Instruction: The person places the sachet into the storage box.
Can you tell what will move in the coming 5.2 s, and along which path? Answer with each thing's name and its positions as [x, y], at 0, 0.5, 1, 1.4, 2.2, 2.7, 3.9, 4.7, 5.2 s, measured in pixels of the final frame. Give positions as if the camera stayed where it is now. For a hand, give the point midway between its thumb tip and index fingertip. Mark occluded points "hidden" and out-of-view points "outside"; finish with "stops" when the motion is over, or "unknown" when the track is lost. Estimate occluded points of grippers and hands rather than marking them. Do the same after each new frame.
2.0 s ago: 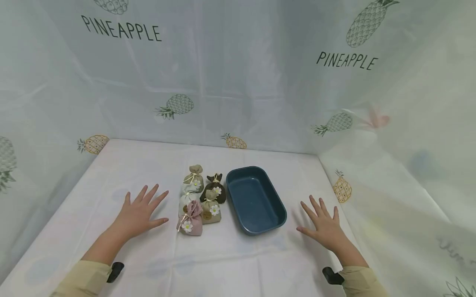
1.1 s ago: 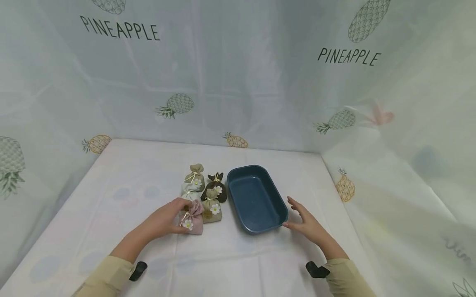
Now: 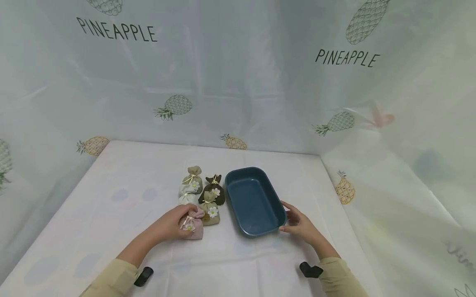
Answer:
pink sachet: [192, 225] [210, 210] [235, 199] [248, 190] [252, 183] stops
left hand: [195, 225] [213, 209] [239, 198] [253, 188] [259, 181] [256, 182] [239, 196] [215, 203] [210, 212]

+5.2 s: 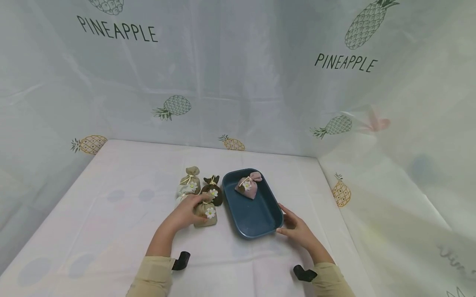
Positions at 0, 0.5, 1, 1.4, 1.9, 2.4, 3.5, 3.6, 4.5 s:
beige sachet with flower: [207, 213] [208, 212] [209, 213] [209, 214] [218, 191] [241, 181] [240, 187] [238, 190] [237, 190]
left hand: [208, 213] [209, 215] [210, 217] [209, 220] [220, 197] [240, 186] [238, 191] [238, 191] [223, 193]

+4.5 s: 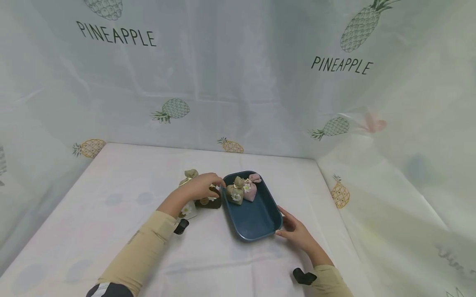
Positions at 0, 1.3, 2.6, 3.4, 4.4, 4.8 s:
white sachet: [188, 211] [185, 209] [203, 198] [245, 194] [254, 201] [252, 204]
left hand: [221, 195] [186, 202] [204, 196] [250, 191] [258, 204] [255, 205]

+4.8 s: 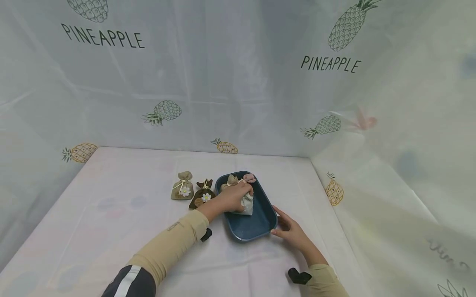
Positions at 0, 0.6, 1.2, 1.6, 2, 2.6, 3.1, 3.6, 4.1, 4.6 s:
dark brown sachet: [202, 196] [202, 196] [202, 196] [202, 196] [204, 198] [204, 198] [204, 202] [205, 194] [225, 194] [245, 203]
left hand: [249, 205] [248, 202] [229, 196] [216, 191] [210, 193] [208, 197] [209, 202] [210, 195] [230, 194] [251, 202]

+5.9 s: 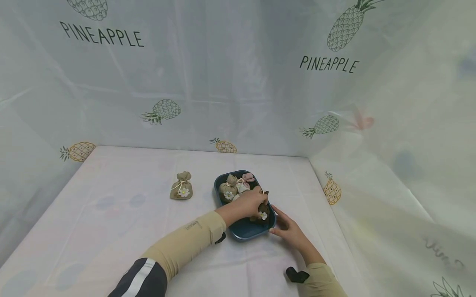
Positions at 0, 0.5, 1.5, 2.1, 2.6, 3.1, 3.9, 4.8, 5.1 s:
beige sachet with flower: [181, 188] [181, 188] [181, 188] [181, 188] [181, 188] [181, 187] [182, 186] [189, 190] [199, 185]
left hand: [265, 215] [264, 218] [237, 211] [206, 195] [188, 188] [184, 186] [185, 188] [191, 188] [203, 186]

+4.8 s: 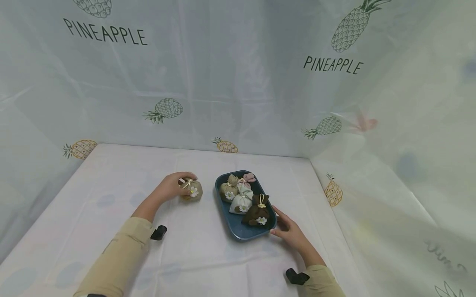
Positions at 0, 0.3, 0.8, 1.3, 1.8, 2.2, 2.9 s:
beige sachet with flower: [191, 190] [202, 185] [224, 193] [239, 203] [243, 214] [244, 222] [243, 225]
left hand: [192, 188] [204, 185] [226, 192] [241, 202] [246, 213] [248, 222] [248, 229]

